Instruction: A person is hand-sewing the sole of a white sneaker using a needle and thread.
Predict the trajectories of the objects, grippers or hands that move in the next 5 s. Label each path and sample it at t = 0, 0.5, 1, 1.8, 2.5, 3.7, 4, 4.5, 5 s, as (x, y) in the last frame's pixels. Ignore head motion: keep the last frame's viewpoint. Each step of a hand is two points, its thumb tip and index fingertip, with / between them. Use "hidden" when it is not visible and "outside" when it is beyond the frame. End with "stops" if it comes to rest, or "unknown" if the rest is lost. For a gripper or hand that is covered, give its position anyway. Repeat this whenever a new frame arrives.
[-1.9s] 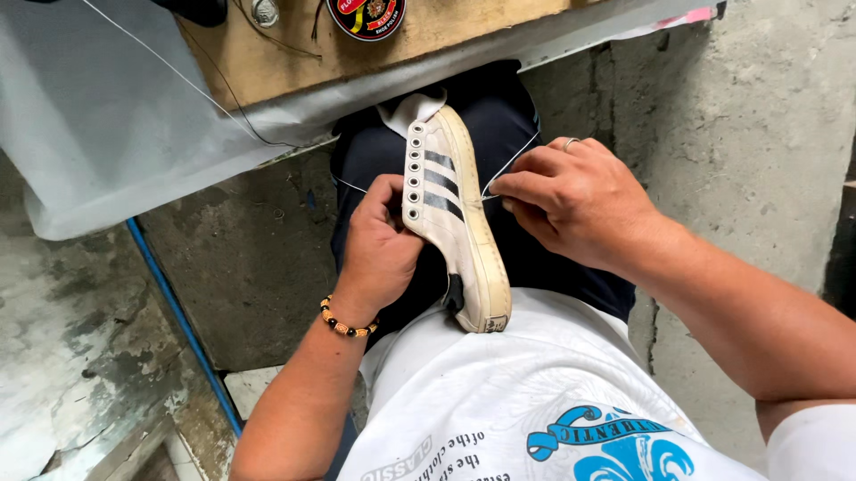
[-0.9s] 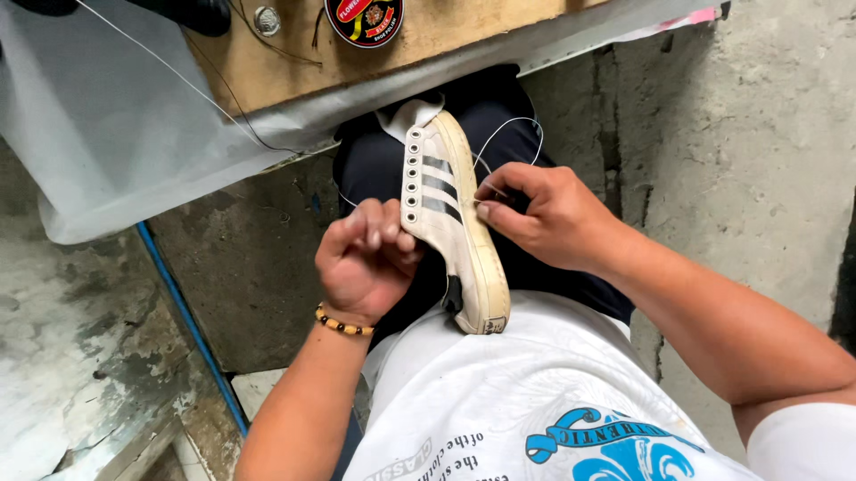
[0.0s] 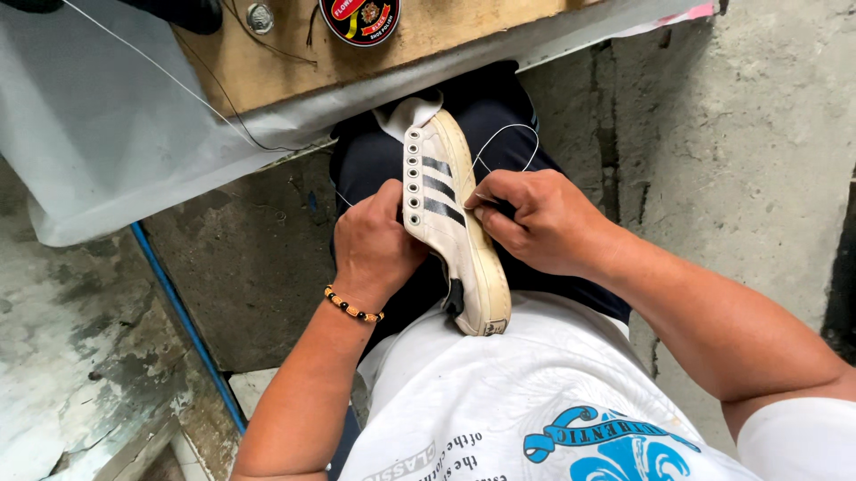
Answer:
white sneaker with black stripes: (452, 218) (448, 219) (443, 207) (436, 206) (436, 208) (461, 214) (462, 220) (456, 219) (446, 217)
black-handled sewing awl: (498, 206) (564, 183) (513, 228) (495, 223) (477, 218) (502, 200) (504, 208) stops
white sewing thread: (508, 128) (508, 159) (497, 154) (497, 154) (497, 154) (507, 118) (511, 131) (514, 129) (506, 161)
left hand: (425, 221)/(401, 220) (390, 212)/(377, 216) (450, 243)/(448, 233) (447, 236)/(441, 230) (448, 238)/(444, 231) (448, 234)/(457, 209) (390, 240)/(391, 238) (452, 239)/(452, 223) (433, 231)/(436, 229)
right hand: (480, 212)/(472, 205) (546, 194)/(545, 169) (512, 239)/(490, 217) (485, 229)/(462, 209) (479, 225)/(470, 222) (493, 213)/(487, 206) (494, 217)/(497, 205) (477, 224)/(490, 208) (485, 217)/(471, 220)

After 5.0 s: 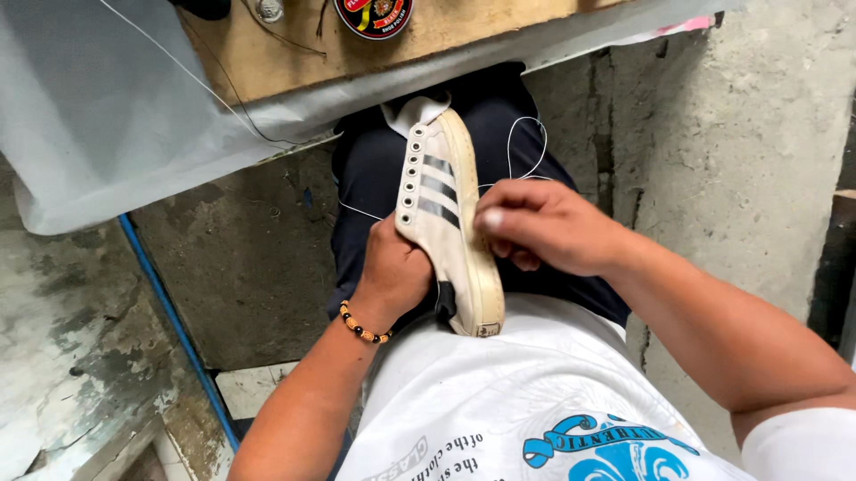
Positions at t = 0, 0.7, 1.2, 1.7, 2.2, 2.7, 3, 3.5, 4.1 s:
black-handled sewing awl: (500, 208) (506, 204) (505, 204) (508, 208) (511, 212) (513, 216) (517, 216) (516, 220) (556, 188)
white sewing thread: (516, 160) (516, 149) (514, 161) (619, 126) (555, 171) (557, 178) (560, 176) (557, 176) (511, 190)
left hand: (433, 230)/(436, 228) (345, 219)/(343, 188) (434, 237)/(431, 206) (450, 245)/(459, 223) (444, 243)/(460, 223) (433, 258)/(438, 250) (371, 236)/(362, 262) (446, 231)/(438, 222) (374, 202)/(356, 192)
right hand: (487, 217)/(473, 220) (497, 213)/(488, 203) (508, 203)/(495, 196) outside/(818, 79) (844, 80)/(813, 85) (495, 218)/(486, 209) (498, 224)/(492, 216) (497, 227)/(486, 218) (534, 202)/(526, 178)

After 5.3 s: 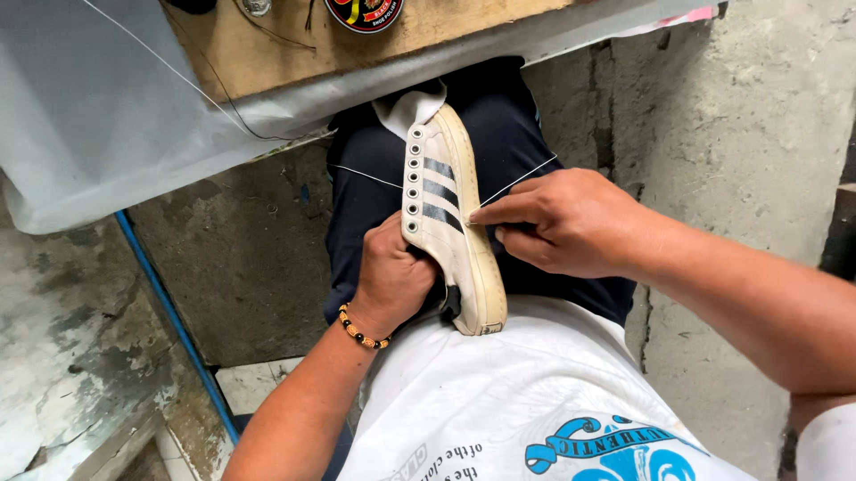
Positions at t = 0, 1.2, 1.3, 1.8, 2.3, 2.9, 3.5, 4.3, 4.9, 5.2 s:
black-handled sewing awl: (508, 227) (486, 218) (491, 213) (491, 213) (504, 207) (524, 215) (509, 214) (563, 224) (513, 206) (514, 215)
white sewing thread: (522, 178) (529, 157) (532, 155) (534, 164) (493, 193) (513, 174) (510, 181) (520, 192) (519, 124) (544, 149)
left hand: (455, 234)/(449, 240) (437, 229)/(427, 224) (433, 216)/(421, 210) (409, 252)/(420, 243) (445, 232)/(452, 232) (446, 233)/(442, 229) (395, 229)/(387, 211) (445, 238)/(452, 215) (442, 242)/(456, 221) (447, 249)/(451, 243)
right hand: (500, 229)/(471, 218) (481, 228)/(477, 213) (485, 226)/(477, 207) (482, 225)/(480, 210) (476, 223)/(511, 200) (491, 248)/(501, 217) (498, 223)/(489, 205) (582, 215)/(556, 214) (507, 212)/(482, 180) (491, 220)/(484, 207)

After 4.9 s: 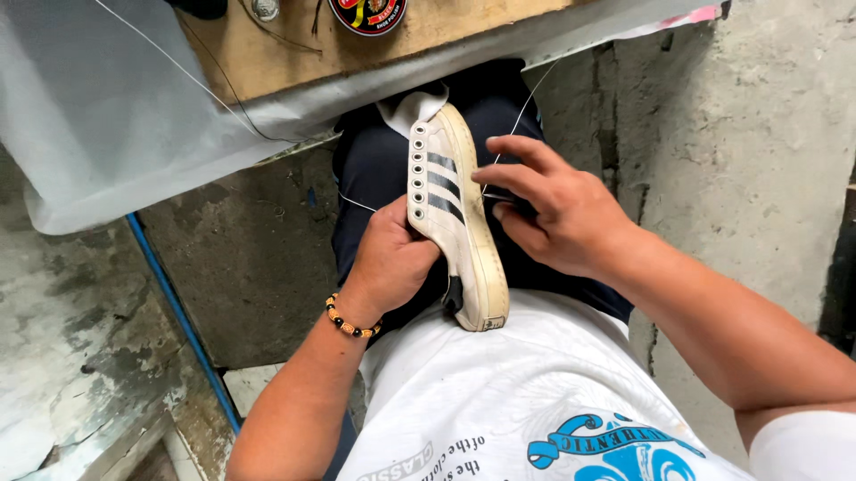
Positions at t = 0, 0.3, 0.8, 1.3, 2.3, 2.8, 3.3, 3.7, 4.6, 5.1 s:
black-handled sewing awl: (514, 202) (515, 211) (512, 211) (510, 215) (527, 209) (512, 226) (508, 222) (496, 223) (492, 214) (495, 214)
white sewing thread: (519, 120) (544, 144) (537, 139) (539, 141) (534, 143) (529, 142) (529, 142) (529, 142) (529, 113) (536, 132)
left hand: (444, 238)/(458, 216) (449, 245)/(453, 239) (431, 256)/(430, 259) (436, 232)/(438, 213) (394, 220)/(391, 208) (445, 225)/(449, 232) (448, 228)/(452, 232) (452, 228)/(450, 232) (439, 224)/(430, 213) (406, 262)/(421, 250)
right hand: (508, 207)/(483, 176) (492, 216)/(485, 203) (488, 215)/(480, 206) (492, 221)/(477, 214) (524, 223)/(501, 199) (499, 230)/(475, 212) (497, 222)/(467, 213) (494, 219)/(470, 217) (483, 226)/(474, 212) (492, 223)/(490, 212)

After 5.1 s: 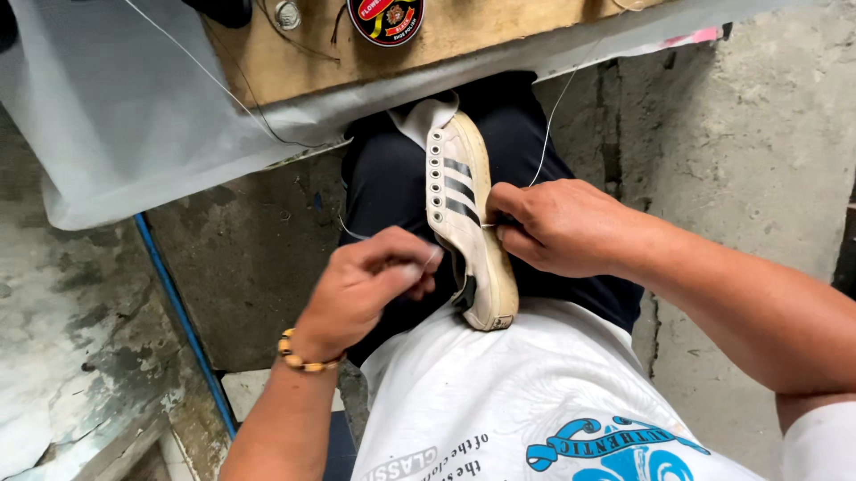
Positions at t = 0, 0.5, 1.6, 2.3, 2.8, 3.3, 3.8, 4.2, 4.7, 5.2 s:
black-handled sewing awl: (502, 222) (525, 210) (511, 218) (513, 219) (515, 219) (514, 223) (515, 227) (513, 228) (519, 226) (520, 240)
white sewing thread: (546, 142) (541, 155) (536, 158) (604, 147) (556, 172) (553, 172) (553, 177) (549, 178) (551, 174) (526, 173)
left hand: (414, 265)/(429, 255) (456, 241)/(465, 236) (419, 249)/(411, 240) (443, 244)/(456, 220) (453, 230)/(459, 236) (451, 269)/(464, 268) (434, 250)/(435, 235) (449, 249)/(432, 232) (434, 245)/(401, 231) (454, 250)/(460, 249)
right hand: (498, 230)/(496, 220) (489, 232)/(534, 208) (503, 224)/(491, 213) (849, 134)/(837, 144) (496, 228)/(510, 233) (495, 234)/(519, 245) (493, 231)/(518, 245) (492, 230)/(518, 246) (498, 226)/(500, 218) (510, 244)/(485, 225)

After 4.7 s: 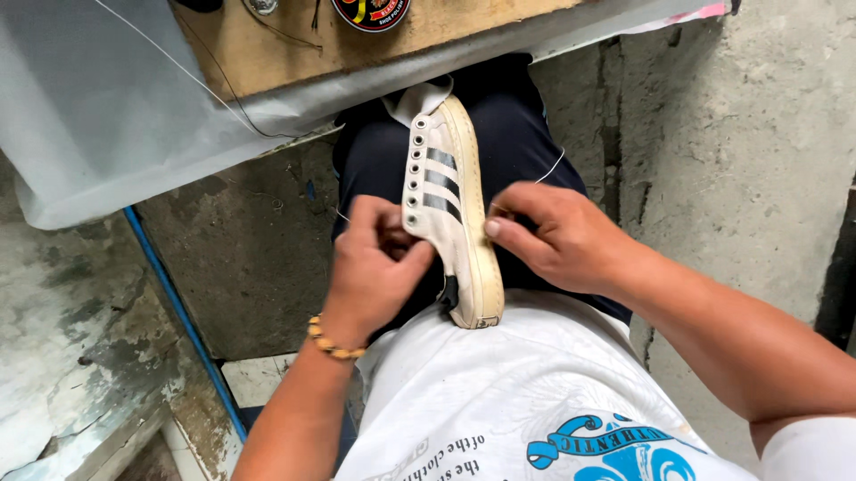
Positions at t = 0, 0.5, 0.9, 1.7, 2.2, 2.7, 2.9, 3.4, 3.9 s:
black-handled sewing awl: (516, 220) (518, 236) (515, 235) (501, 233) (501, 224) (500, 216) (497, 212) (520, 199) (506, 208)
white sewing thread: (550, 170) (523, 170) (523, 170) (523, 170) (523, 170) (549, 164) (543, 169) (500, 193) (520, 174)
left hand: (428, 240)/(393, 226) (449, 246)/(455, 245) (446, 233)/(454, 234) (449, 238)/(453, 236) (446, 236)/(450, 235) (410, 288)/(418, 287) (428, 251)/(442, 245) (441, 242)/(452, 228) (387, 236)/(396, 217)
right hand: (494, 221)/(496, 211) (507, 241)/(481, 221) (509, 239)/(483, 221) (494, 236)/(472, 232) (479, 238)/(488, 232) (495, 226)/(490, 212) (486, 226)/(488, 212) (482, 220)/(532, 192) (515, 216)/(496, 227)

